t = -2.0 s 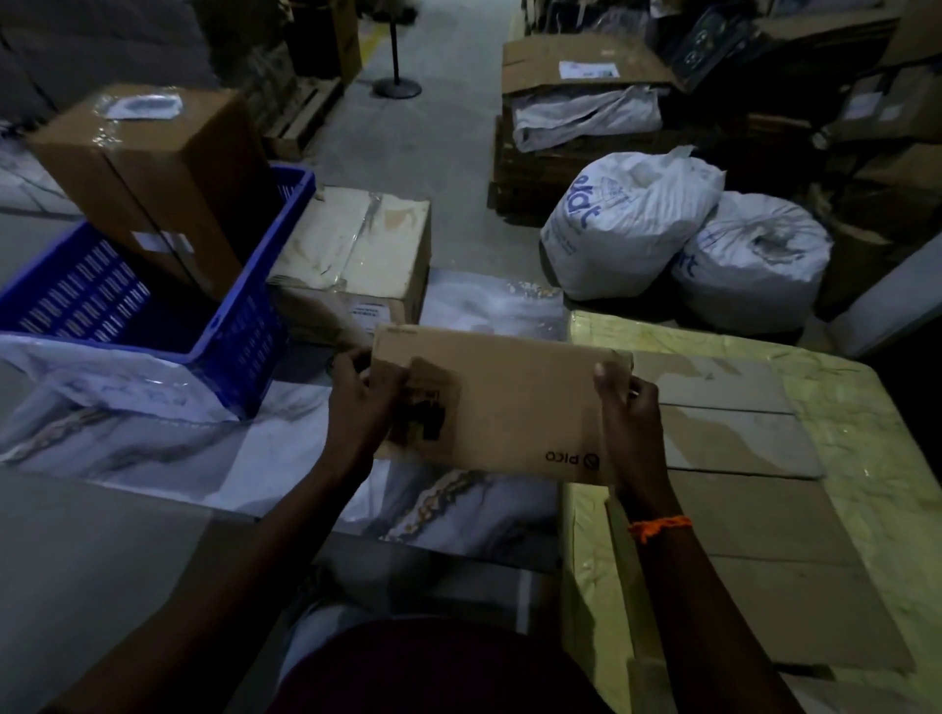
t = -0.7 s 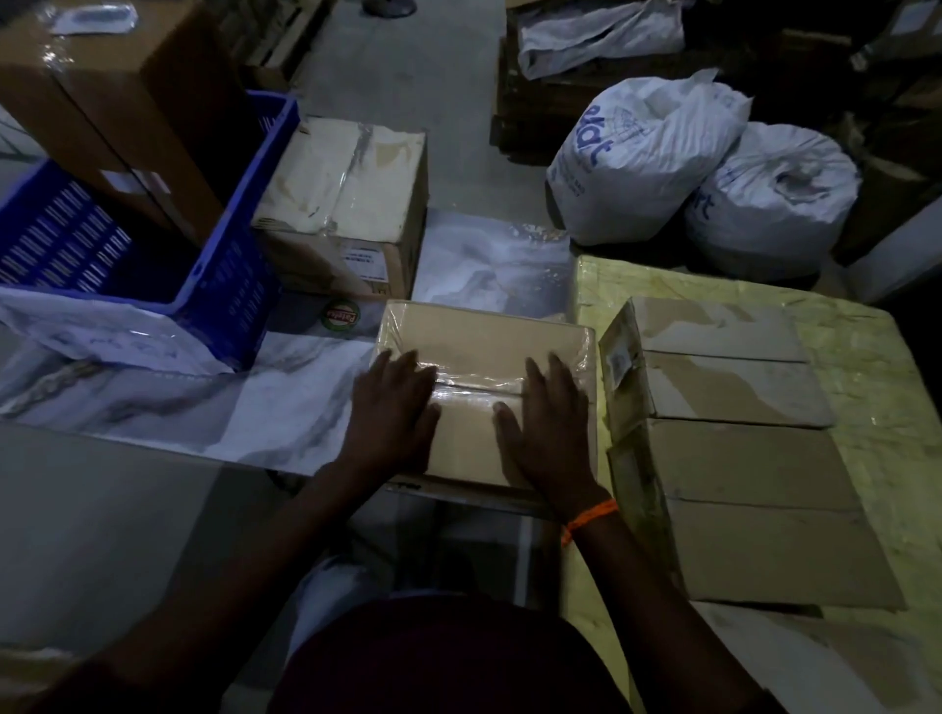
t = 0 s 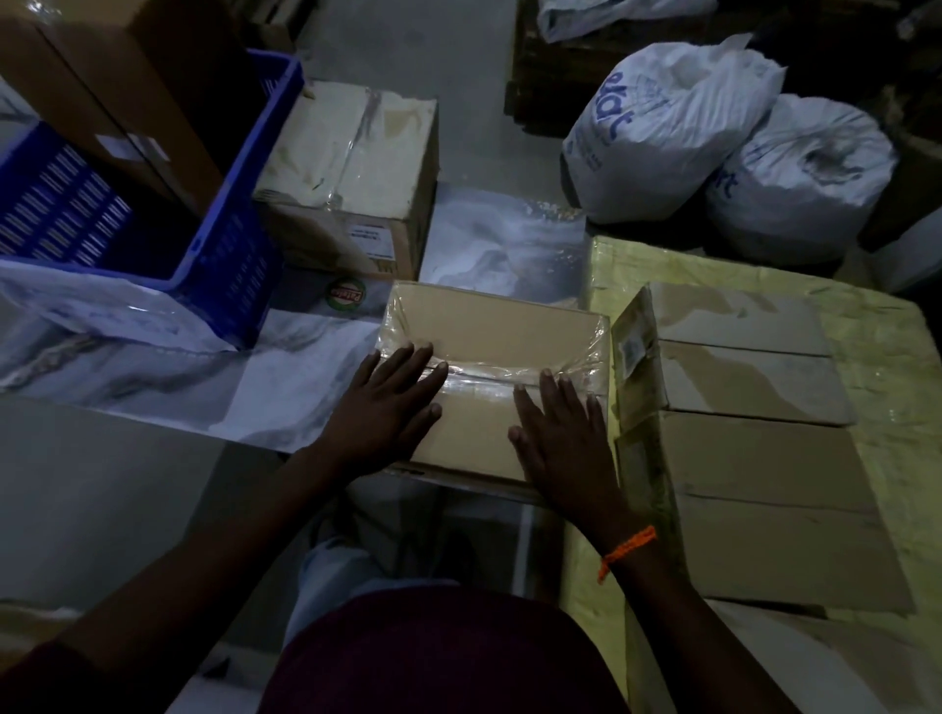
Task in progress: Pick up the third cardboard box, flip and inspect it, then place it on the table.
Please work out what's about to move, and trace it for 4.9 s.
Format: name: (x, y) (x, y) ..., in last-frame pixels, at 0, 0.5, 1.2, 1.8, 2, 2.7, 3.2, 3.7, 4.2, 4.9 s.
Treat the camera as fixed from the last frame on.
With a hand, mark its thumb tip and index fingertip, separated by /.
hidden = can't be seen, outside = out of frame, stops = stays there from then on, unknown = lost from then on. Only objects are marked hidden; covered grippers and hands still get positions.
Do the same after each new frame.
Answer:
brown taped PICO cardboard box: (492, 386) (492, 386) (459, 333) (381, 366) (388, 361) (482, 290) (488, 292) (488, 292) (487, 294) (519, 341)
left hand: (434, 407)/(437, 370) (434, 406)/(431, 366) (421, 384)/(404, 332) (405, 304)/(340, 251) (399, 299)/(330, 249) (422, 335)/(367, 298) (458, 284)/(447, 249) (451, 312)/(462, 296) (450, 274)/(411, 225) (428, 295)/(431, 311)
right hand: (517, 428)/(524, 388) (529, 420)/(573, 373) (518, 346)/(556, 273) (419, 321)/(445, 252) (428, 311)/(448, 254) (494, 302)/(493, 281) (496, 271)/(517, 231) (528, 304)/(531, 296) (528, 279)/(571, 237) (630, 353)/(629, 332)

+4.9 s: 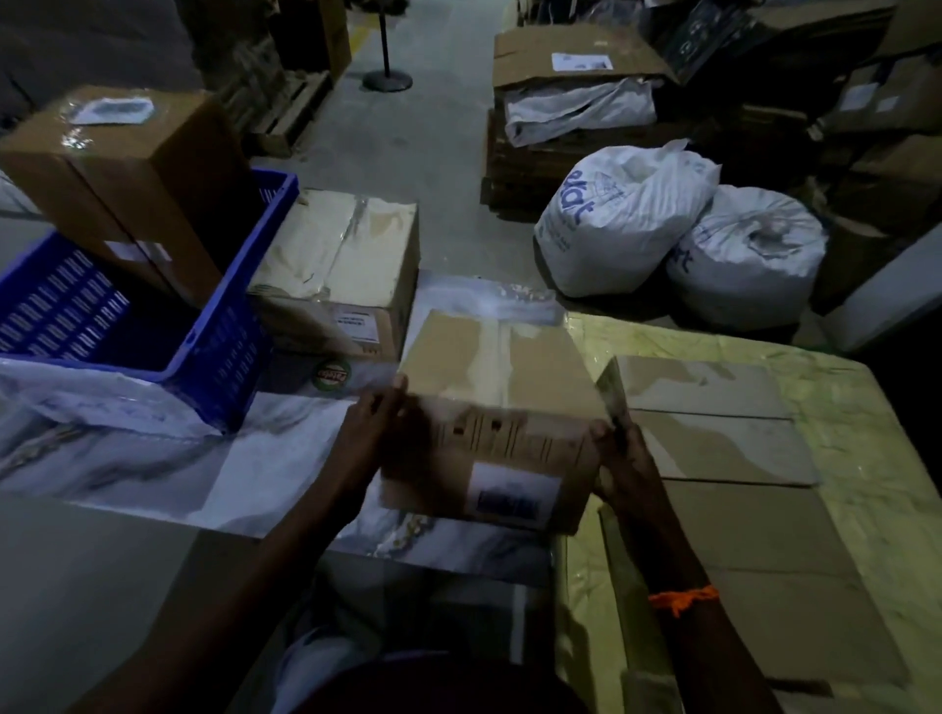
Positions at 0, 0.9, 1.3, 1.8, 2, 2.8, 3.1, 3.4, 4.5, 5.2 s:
brown taped PICO cardboard box: (493, 420) (485, 450) (490, 417) (491, 412) (489, 417) (481, 426) (481, 426) (481, 426) (498, 394) (482, 336)
left hand: (407, 381)/(411, 394) (433, 432)/(416, 401) (439, 392)/(419, 369) (356, 393)/(389, 393) (352, 406)/(385, 398) (467, 409)/(468, 388) (468, 435)/(469, 406) (445, 462)/(466, 439) (437, 429)/(390, 355) (401, 393)/(405, 371)
right hand: (592, 429)/(595, 407) (532, 438)/(564, 412) (538, 395)/(572, 373) (612, 413)/(589, 415) (614, 437)/(588, 426) (505, 405)/(520, 375) (508, 426)/(518, 394) (515, 462)/(513, 443) (540, 461)/(591, 406) (535, 423)/(551, 379)

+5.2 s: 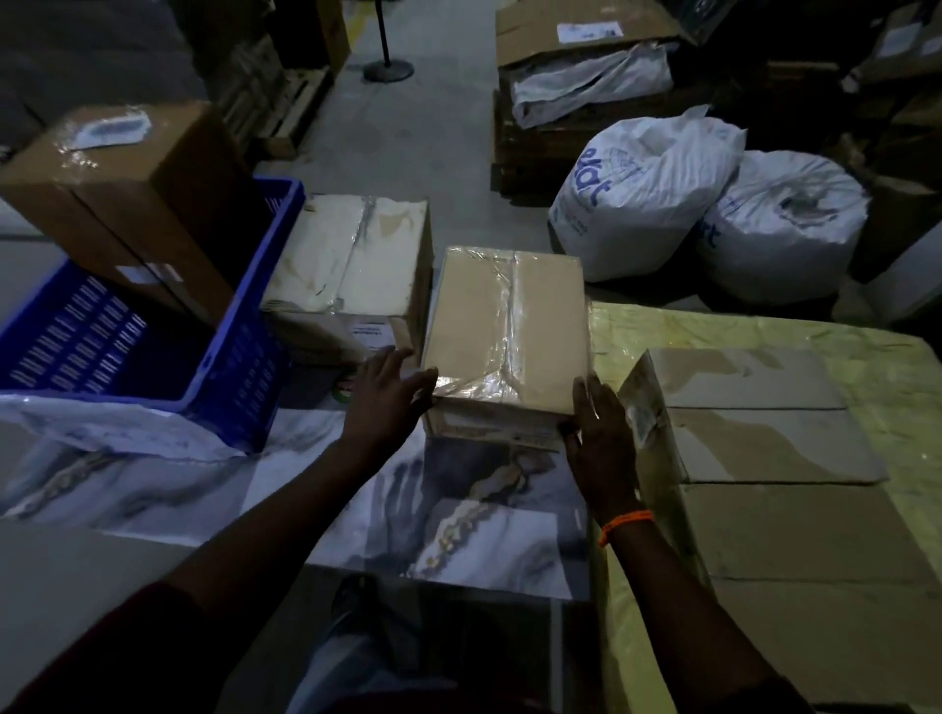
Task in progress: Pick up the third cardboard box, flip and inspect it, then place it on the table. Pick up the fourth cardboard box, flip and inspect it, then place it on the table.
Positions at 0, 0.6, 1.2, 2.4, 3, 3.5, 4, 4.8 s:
brown taped PICO cardboard box: (505, 342) (488, 280) stops
PICO cardboard box with peeled pale patches: hidden hidden hidden outside outside outside (333, 604) (356, 536)
left hand: (423, 406)/(426, 383) (409, 331)/(410, 313) (411, 337)/(416, 316) outside outside outside (340, 571)/(343, 511) (350, 475)/(347, 450)
right hand: (567, 429)/(582, 382) (544, 358)/(556, 315) (541, 359)/(547, 310) outside outside outside (471, 638)/(547, 584) (492, 486)/(523, 451)

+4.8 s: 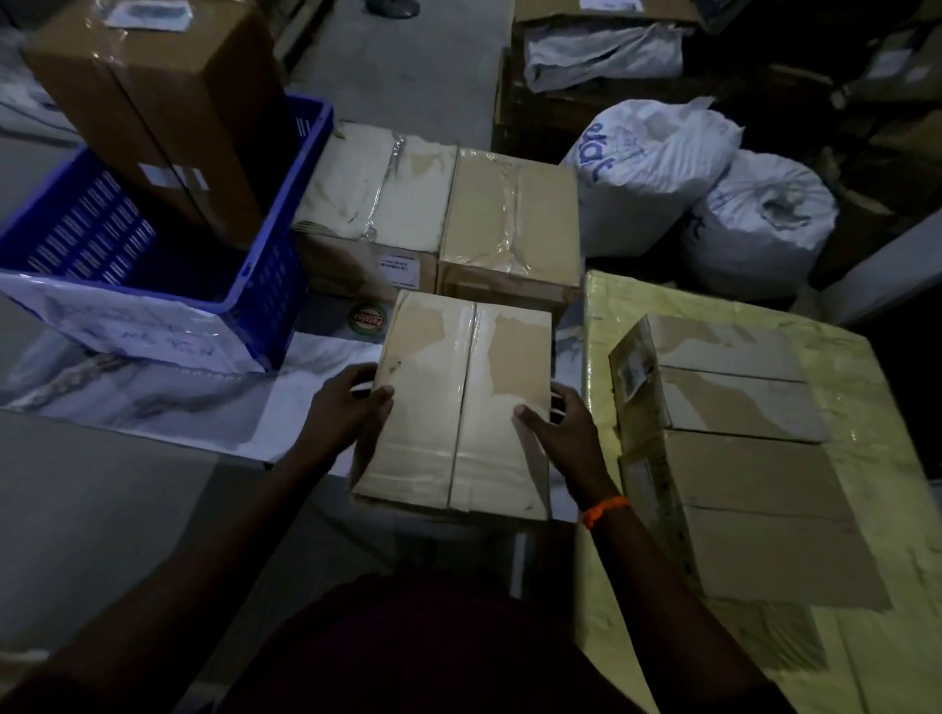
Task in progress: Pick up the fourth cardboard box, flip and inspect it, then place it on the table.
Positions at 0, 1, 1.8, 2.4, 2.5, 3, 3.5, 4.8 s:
PICO cardboard box with peeled pale patches: (459, 405) (506, 342) (494, 350) (474, 379) (464, 409) (428, 447) (408, 424) (435, 348)
left hand: (392, 387)/(385, 368) (409, 310)/(401, 320) (412, 305)/(391, 272) (388, 302)/(376, 287) (363, 292)/(375, 302) (342, 412)/(342, 372) (347, 458)/(325, 405) (339, 304)/(346, 295)
right hand: (517, 410)/(543, 384) (610, 345)/(604, 341) (583, 328)/(595, 318) (590, 301)/(564, 335) (591, 318)/(550, 367) (520, 447)/(519, 420) (460, 492)/(493, 456) (538, 357)/(553, 363)

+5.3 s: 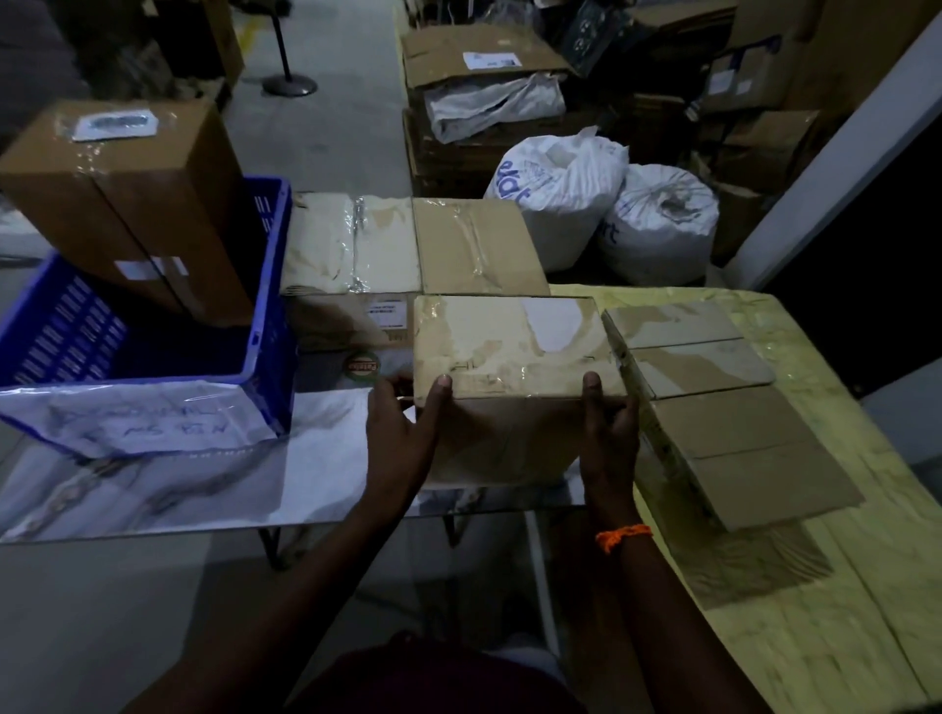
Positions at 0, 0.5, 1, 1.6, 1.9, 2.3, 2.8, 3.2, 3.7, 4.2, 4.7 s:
PICO cardboard box with peeled pale patches: (512, 386) (476, 366) (400, 382) (415, 406) (417, 404) (443, 403) (429, 438) (431, 437) (439, 427) (456, 385) (456, 393)
left hand: (444, 379)/(420, 378) (400, 387)/(385, 334) (333, 343)/(305, 342) (318, 401)/(300, 397) (323, 398)/(329, 375) (332, 386)/(323, 381) (331, 453)/(330, 445) (350, 425)/(341, 413) (355, 384)/(335, 371) (359, 378)/(346, 384) (360, 403)/(342, 401)
right hand: (589, 376)/(614, 370) (538, 351)/(575, 331) (472, 386)/(499, 365) (508, 382)/(517, 385) (499, 375)/(509, 359) (531, 418)/(554, 369) (525, 452)/(531, 440) (508, 417)/(522, 402) (516, 381)/(532, 372) (540, 386)/(559, 380) (537, 398)/(565, 387)

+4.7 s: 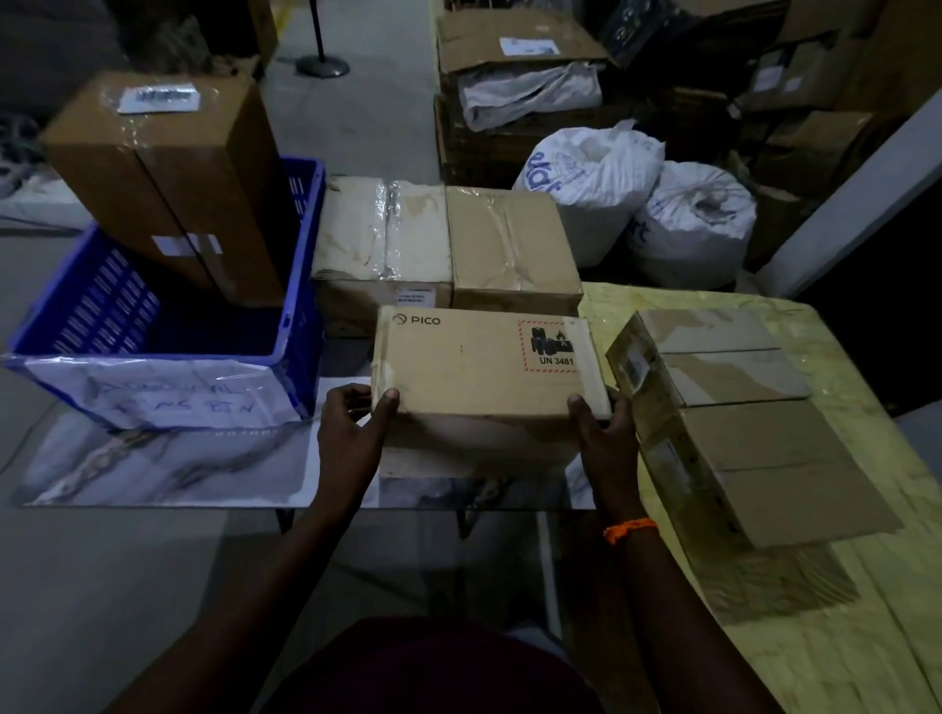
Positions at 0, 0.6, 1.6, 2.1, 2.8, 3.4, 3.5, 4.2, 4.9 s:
PICO cardboard box with peeled pale patches: (486, 389) (488, 385) (485, 384) (496, 410) (482, 415) stops
left hand: (390, 393)/(371, 389) (459, 384)/(460, 362) (444, 355)/(384, 332) (406, 340)/(390, 338) (383, 457)/(378, 435) (455, 428)/(439, 380) (468, 416)/(459, 376) (441, 466)/(447, 434) (433, 399)/(397, 363)
right hand: (568, 398)/(597, 389) (472, 375)/(473, 350) (529, 341)/(582, 340) (616, 334)/(602, 363) (575, 452)/(581, 426) (488, 415)/(510, 374) (471, 407)/(479, 367) (524, 466)/(513, 443) (541, 389)/(574, 364)

